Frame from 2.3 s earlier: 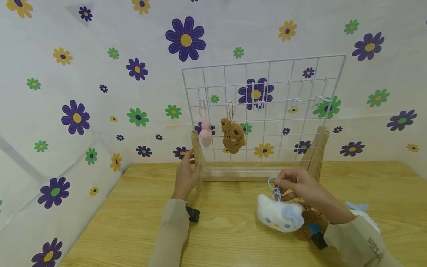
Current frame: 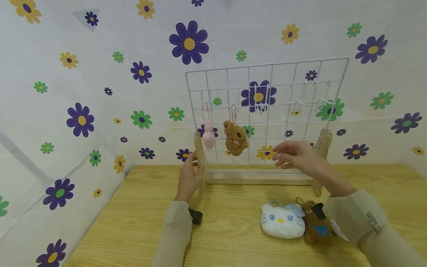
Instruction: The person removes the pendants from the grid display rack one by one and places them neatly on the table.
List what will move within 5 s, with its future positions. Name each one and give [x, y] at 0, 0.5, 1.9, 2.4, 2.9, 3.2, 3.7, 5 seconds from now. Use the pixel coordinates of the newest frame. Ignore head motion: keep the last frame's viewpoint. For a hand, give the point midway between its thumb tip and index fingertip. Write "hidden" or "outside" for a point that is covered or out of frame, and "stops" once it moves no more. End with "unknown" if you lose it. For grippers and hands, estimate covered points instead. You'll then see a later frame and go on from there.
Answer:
brown bear plush pendant: [236, 138] [236, 138] [236, 138] [236, 138] [236, 138] [236, 138] [235, 139] [243, 151]
right hand: [274, 153] [270, 142] [256, 126] [251, 123] [246, 120] [243, 120] [236, 119] [237, 126]

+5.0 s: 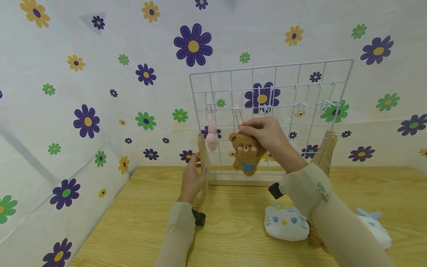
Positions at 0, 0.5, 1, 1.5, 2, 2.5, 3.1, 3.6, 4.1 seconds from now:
brown bear plush pendant: [247, 153] [247, 150] [249, 157] [251, 166] [252, 171] [253, 176] [253, 181] [252, 188] [250, 197]
right hand: [240, 128] [240, 124] [241, 122] [243, 131] [246, 137] [247, 143] [247, 149] [247, 156] [244, 164]

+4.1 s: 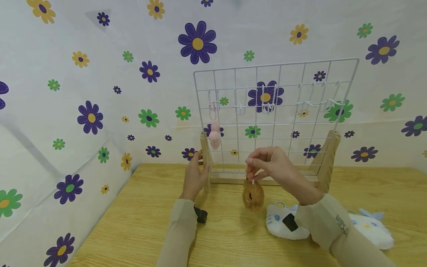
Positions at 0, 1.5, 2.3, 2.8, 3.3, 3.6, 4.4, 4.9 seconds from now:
brown bear plush pendant: [253, 195] [253, 220] [250, 217] stops
right hand: [247, 162] [242, 184] [244, 181] [247, 155] [241, 141] [239, 134] [227, 124] [223, 119]

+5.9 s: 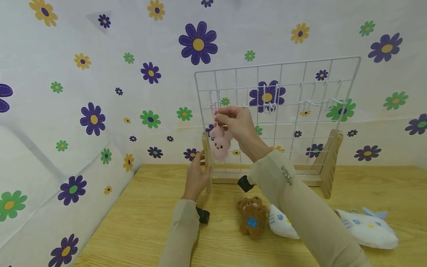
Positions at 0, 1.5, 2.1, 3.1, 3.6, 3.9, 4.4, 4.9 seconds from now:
pink bunny plush pendant: [220, 144] [224, 167] [228, 181] [233, 203] [229, 213] [226, 217] [225, 219] [219, 215]
right hand: [217, 115] [224, 133] [227, 144] [227, 166] [220, 178] [218, 182] stops

